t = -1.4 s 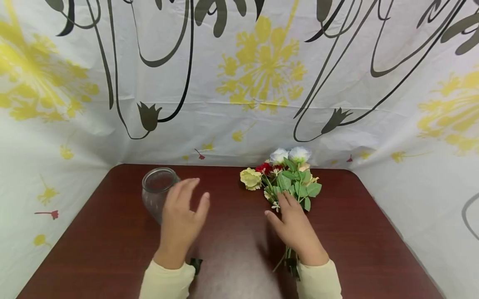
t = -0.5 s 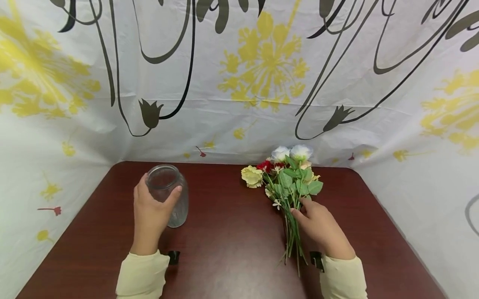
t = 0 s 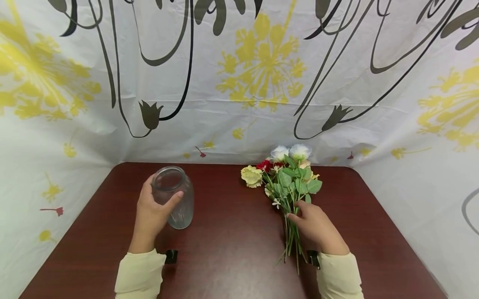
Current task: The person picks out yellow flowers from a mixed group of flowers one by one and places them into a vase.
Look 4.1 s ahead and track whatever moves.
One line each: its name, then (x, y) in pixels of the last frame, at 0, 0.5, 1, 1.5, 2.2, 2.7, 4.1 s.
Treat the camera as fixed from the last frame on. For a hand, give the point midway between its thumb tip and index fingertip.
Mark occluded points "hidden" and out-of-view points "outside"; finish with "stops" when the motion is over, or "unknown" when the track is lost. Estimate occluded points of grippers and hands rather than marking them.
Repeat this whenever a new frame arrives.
clear glass vase: (174, 197) (184, 200) (192, 202) stops
thin sprig of small pale flowers: (284, 202) (284, 202) (284, 202) (284, 202) (285, 197) (287, 188) (365, 192)
left hand: (174, 184) (183, 187) (192, 189) stops
right hand: (294, 210) (293, 218) (295, 223) (297, 224) (305, 217) (308, 212) (378, 214)

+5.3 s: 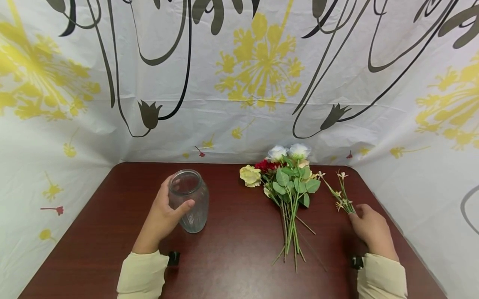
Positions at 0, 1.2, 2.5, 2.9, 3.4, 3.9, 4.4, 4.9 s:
white rose: (277, 154) (277, 154) (277, 153) (277, 150) (281, 142) (294, 136) (314, 138) (340, 147)
right hand: (359, 210) (300, 210) (300, 211) (302, 209) (308, 205) (323, 202) (347, 203) (375, 213)

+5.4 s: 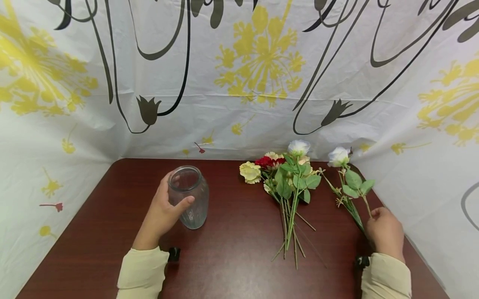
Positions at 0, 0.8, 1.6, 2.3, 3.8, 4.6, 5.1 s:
white rose: (339, 157) (337, 167) (356, 170) stops
white rose: (299, 148) (299, 148) (299, 148) (299, 148) (293, 143) (306, 126) (330, 131)
right hand: (379, 217) (373, 215) (327, 199) (302, 203) (303, 202) (321, 193) (356, 199)

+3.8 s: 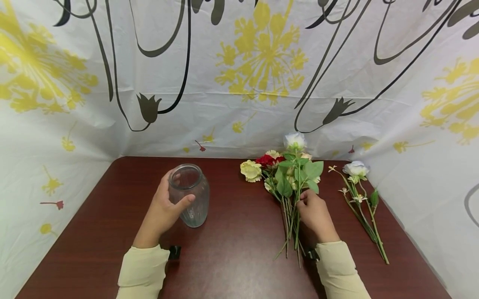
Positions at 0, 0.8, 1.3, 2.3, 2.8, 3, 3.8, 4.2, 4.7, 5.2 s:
white rose: (295, 141) (308, 125) (332, 130) (339, 163) stops
right hand: (304, 201) (322, 193) (358, 199) (377, 218) (368, 208) (358, 202) (312, 199) (301, 206) (300, 211) (305, 206)

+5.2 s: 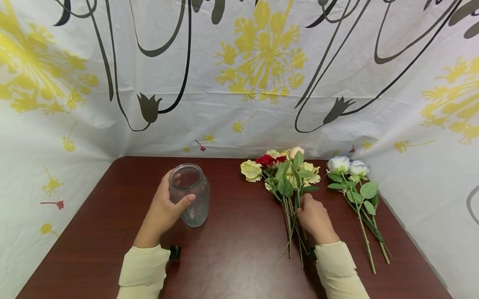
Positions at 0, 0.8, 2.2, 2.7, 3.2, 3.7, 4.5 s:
peach rose: (297, 153) (298, 145) (360, 151) (354, 158) stops
right hand: (305, 206) (317, 203) (384, 211) (381, 215) (374, 209) (350, 198) (294, 207)

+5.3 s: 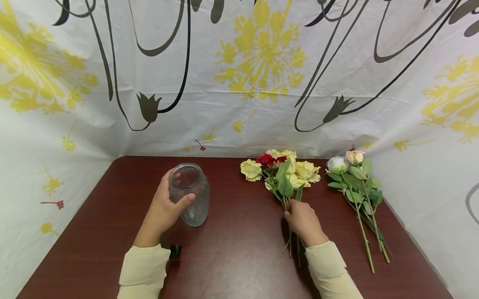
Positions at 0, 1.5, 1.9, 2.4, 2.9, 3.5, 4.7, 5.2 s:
dark red flower stem: (279, 160) (281, 145) (290, 140) (314, 139) (358, 140) (372, 150) (323, 184) (322, 184)
right hand: (293, 213) (304, 201) (313, 198) (334, 196) (372, 200) (396, 209) (380, 218) (371, 231)

